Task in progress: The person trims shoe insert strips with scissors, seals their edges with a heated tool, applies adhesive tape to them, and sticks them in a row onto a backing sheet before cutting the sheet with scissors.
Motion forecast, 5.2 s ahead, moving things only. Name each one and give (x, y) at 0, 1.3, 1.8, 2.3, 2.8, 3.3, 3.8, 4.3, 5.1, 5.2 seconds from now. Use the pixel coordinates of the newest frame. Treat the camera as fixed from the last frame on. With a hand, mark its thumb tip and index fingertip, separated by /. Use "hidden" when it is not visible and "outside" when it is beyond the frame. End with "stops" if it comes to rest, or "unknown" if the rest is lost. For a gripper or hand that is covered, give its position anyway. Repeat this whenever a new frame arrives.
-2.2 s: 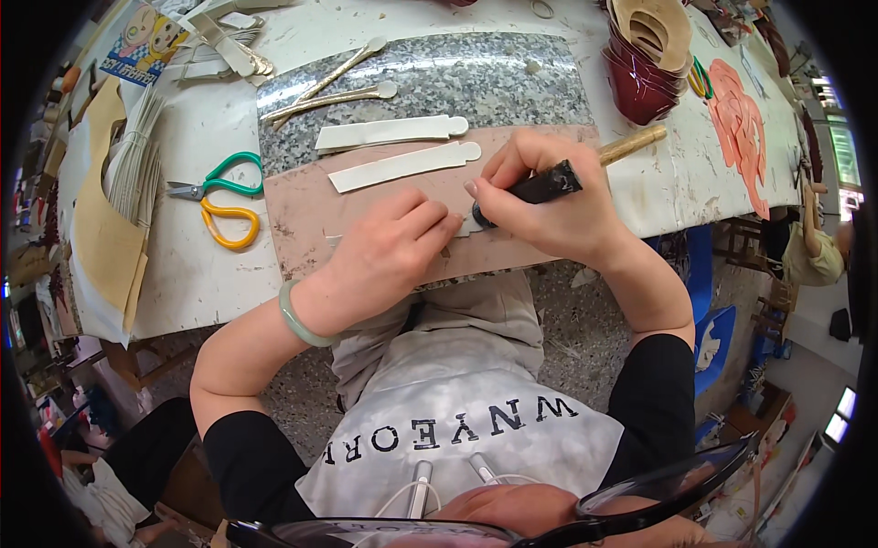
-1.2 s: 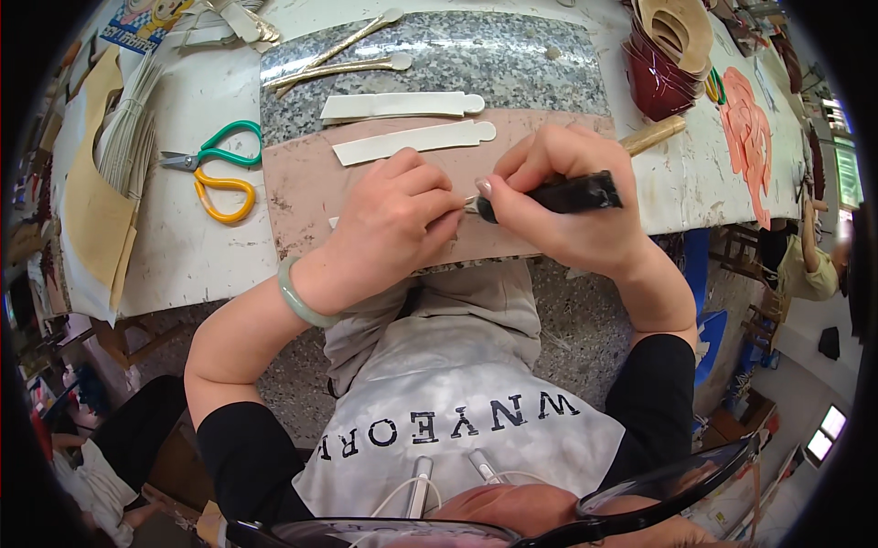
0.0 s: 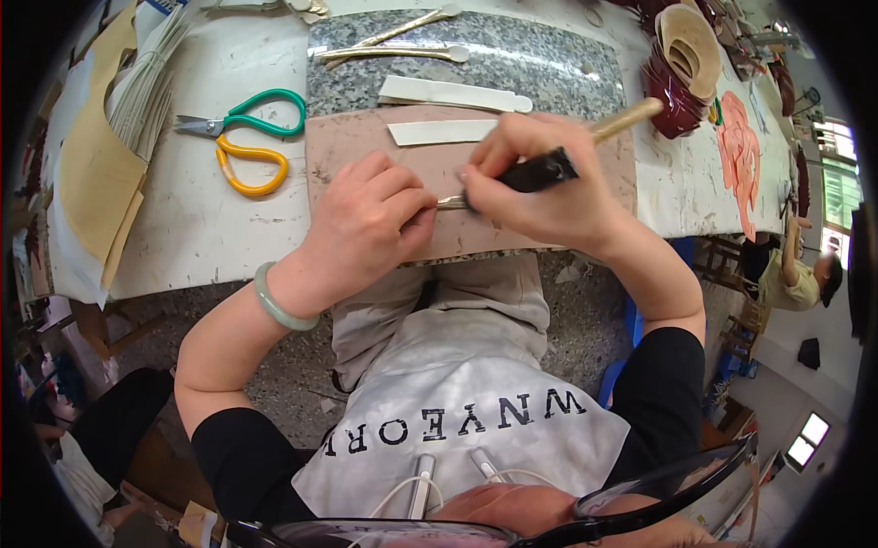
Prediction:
black-headed hammer with wooden handle: (549, 169) (579, 184) (541, 164) (501, 169) (529, 162) (517, 158) (522, 157) (495, 165) (486, 156) (470, 161)
white and gold leather strip: (450, 203) (469, 201) (436, 200) (402, 205) (407, 204) (415, 203) (419, 204) (407, 201) (386, 210) (381, 214)
left hand: (424, 214)/(428, 205) (440, 208)/(445, 197) (415, 209)/(418, 196) (392, 218)/(391, 210) (386, 216)/(387, 206) (399, 217)/(406, 207) (401, 225)/(405, 219) (398, 211)/(397, 200) (377, 222)/(375, 211) (372, 226)/(370, 215)
right hand: (467, 181)/(500, 183) (504, 176)/(533, 189) (464, 171)/(496, 176) (425, 185)/(449, 184) (437, 178)/(473, 177) (437, 171)/(469, 172) (438, 172)/(468, 169) (422, 188)/(441, 185) (395, 180)/(425, 178) (396, 185)/(420, 185)

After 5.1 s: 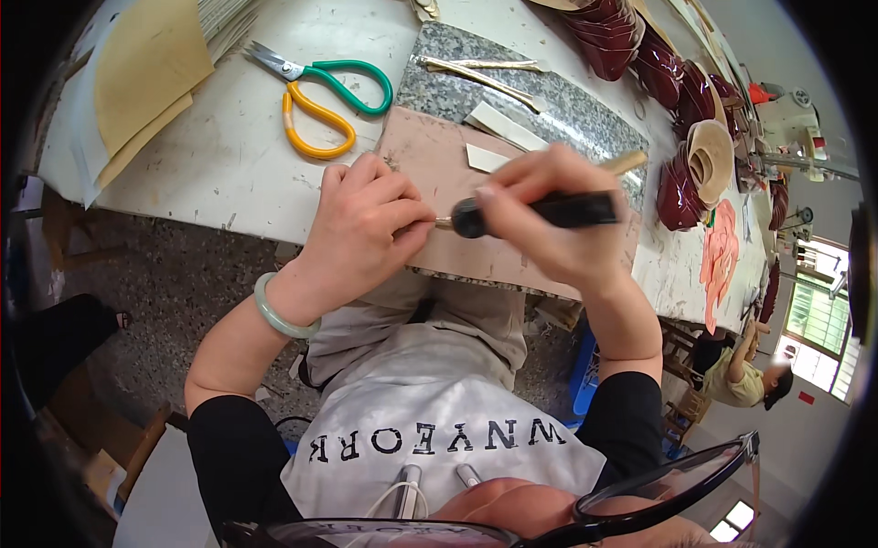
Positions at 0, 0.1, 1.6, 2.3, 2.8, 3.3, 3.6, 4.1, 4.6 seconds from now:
black-headed hammer with wooden handle: (565, 208) (540, 207) (634, 262) (639, 276) (650, 286) (653, 312) (671, 313) (658, 280) (621, 265)
white and gold leather strip: (444, 222) (440, 224) hidden (486, 83) stops
white and gold leather strip: (510, 129) (510, 129) (510, 129) (548, 160) (586, 218) (605, 265) (530, 256) stops
left hand: (419, 230)/(424, 220) (414, 232)/(419, 222) (426, 186)/(422, 175) (536, 158)/(548, 149) (590, 225)/(593, 204) (592, 264)/(603, 251) (523, 260)/(530, 247) (514, 263)/(528, 251) (510, 266)/(526, 250)
right hand: (481, 199)/(507, 207) (468, 203)/(490, 211) (606, 235)/(616, 252) (623, 247)/(630, 262) (619, 249)/(626, 243) (630, 278)/(636, 278) (647, 276)/(652, 280) (628, 245)/(629, 239) (574, 253)/(586, 257)

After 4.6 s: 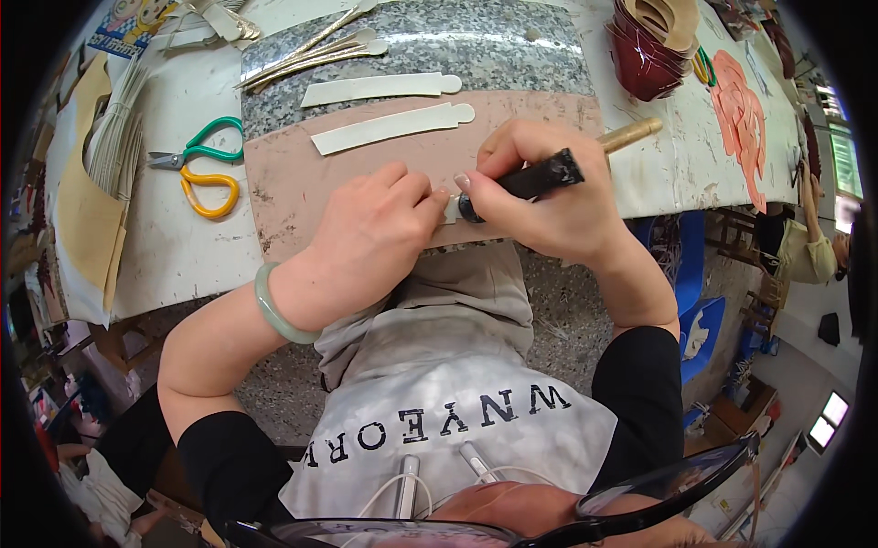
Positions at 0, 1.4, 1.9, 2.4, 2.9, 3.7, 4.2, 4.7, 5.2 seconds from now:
black-headed hammer with wooden handle: (549, 173) (545, 182) (538, 194) (543, 196) (498, 178) (407, 179) (355, 192) (340, 206) (605, 165)
white and gold leather strip: (450, 210) (449, 215) (448, 207) (434, 210) (406, 213) (354, 229) (330, 241) (298, 237) (311, 66)
left hand: (424, 225)/(437, 200) (434, 231)/(434, 216) (430, 221)/(429, 213) (413, 223)/(414, 211) (380, 228)/(379, 219) (330, 248)/(325, 239) (312, 257)/(309, 250) (286, 229)/(274, 212) (258, 84)/(246, 69)
right hand: (469, 185)/(493, 183) (471, 187)/(491, 186) (469, 202)/(489, 201) (455, 199)/(475, 197) (424, 198)/(438, 195) (350, 213)/(364, 205) (309, 232)/(315, 225) (296, 245)/(304, 238) (581, 138)/(594, 150)

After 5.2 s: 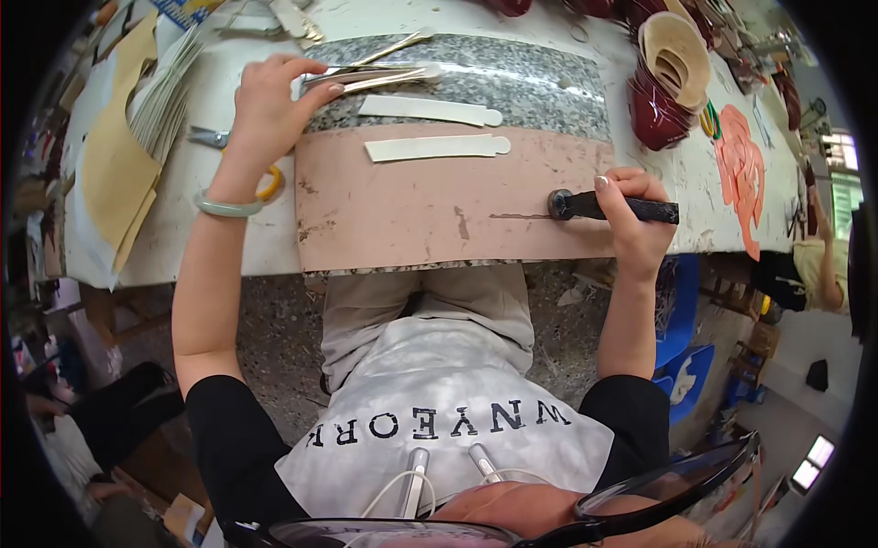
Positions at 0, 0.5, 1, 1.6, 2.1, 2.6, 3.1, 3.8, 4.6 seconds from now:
black-headed hammer with wooden handle: (617, 207) (623, 213) (572, 183) (570, 189) (570, 195) (537, 190) (516, 193) (458, 173) (402, 174)
white and gold leather strip: (436, 147) (482, 183) (476, 217) (481, 219) (479, 214) (461, 211) (427, 213) (382, 217) (383, 91)
left hand: (322, 85)/(313, 67) (473, 190)/(482, 169) (449, 232)/(478, 209) (462, 233)/(475, 216) (464, 224)/(469, 214) (439, 222)/(450, 208) (411, 225)/(418, 211) (362, 230)/(362, 217) (330, 232)/(330, 218)
right hand: (600, 182)/(609, 193) (590, 186)/(601, 196) (507, 182)/(523, 185) (505, 190)/(522, 193) (505, 202)/(522, 205) (477, 195)/(499, 192) (441, 202)/(463, 199) (398, 194)/(413, 188) (349, 203)/(361, 195)

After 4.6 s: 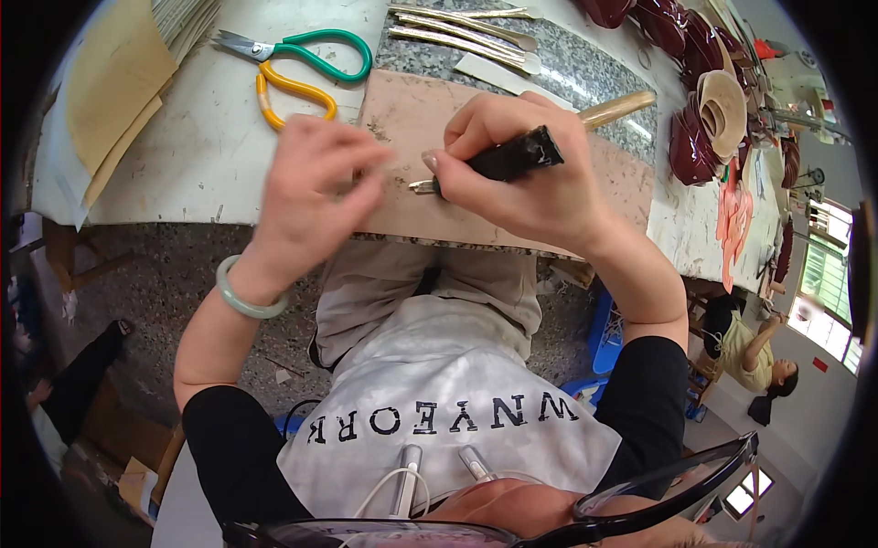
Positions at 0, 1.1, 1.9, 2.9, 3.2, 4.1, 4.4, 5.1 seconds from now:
black-headed hammer with wooden handle: (521, 153) (645, 211) (623, 207) (622, 213) (618, 219) (611, 202) (592, 191) (558, 166)
white and gold leather strip: (510, 81) (549, 108) (537, 206) (544, 208) (540, 206) (510, 198) (484, 192) (450, 188)
left hand: (382, 191)/(387, 175) (549, 108)/(552, 95) (523, 205)/(537, 196) (531, 212)/(535, 204) (522, 211)/(528, 201) (482, 197)/(494, 186) (461, 195)/(473, 184) (415, 197)/(422, 185)
right hand: (442, 167)/(466, 162) (644, 189)/(648, 200) (594, 191)/(609, 199) (588, 201)/(606, 211) (584, 208)/(602, 216) (552, 182)/(576, 192) (516, 177)/(542, 183) (481, 167)/(505, 169)

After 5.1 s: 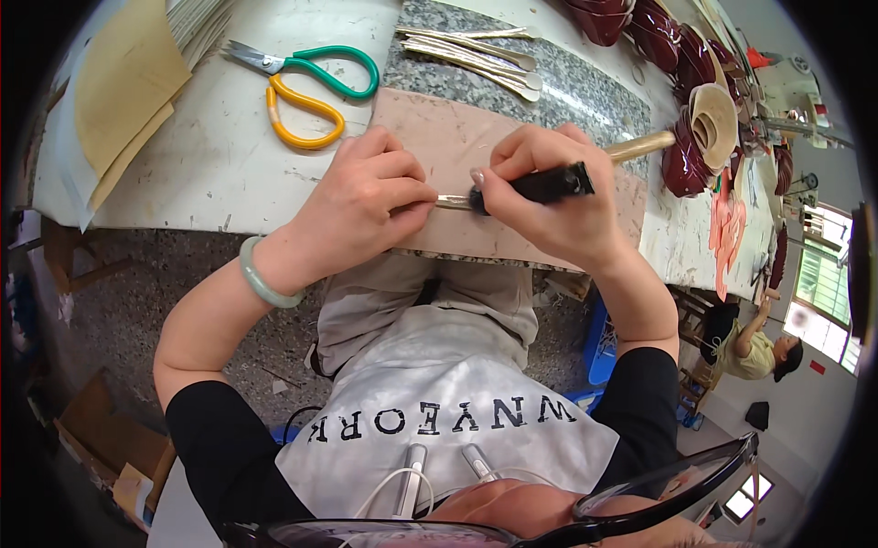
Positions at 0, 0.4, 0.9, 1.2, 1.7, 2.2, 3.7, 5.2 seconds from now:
black-headed hammer with wooden handle: (556, 181) (515, 183) (658, 164) (648, 159) (662, 156) (783, 213) stops
white and gold leather strip: (453, 201) (425, 187) (489, 210) hidden hidden hidden hidden hidden
bunch of folded gold strips: (469, 49) (469, 49) (469, 49) (469, 49) (490, 60) outside (532, 109) (521, 86)
left hand: (419, 210)/(426, 199) (404, 198)/(406, 187) (435, 209)/(438, 195) (399, 98)/(394, 89) (447, 76)/(462, 39) (486, 34)/(483, 31) (512, 125)/(532, 82) (500, 72)/(509, 42)
right hand: (484, 181)/(507, 183) (438, 195)/(463, 193) (558, 144)/(575, 152) (561, 109)/(564, 121) (524, 79)/(532, 75) (550, 92)/(571, 54) (737, 119)/(754, 111) unknown

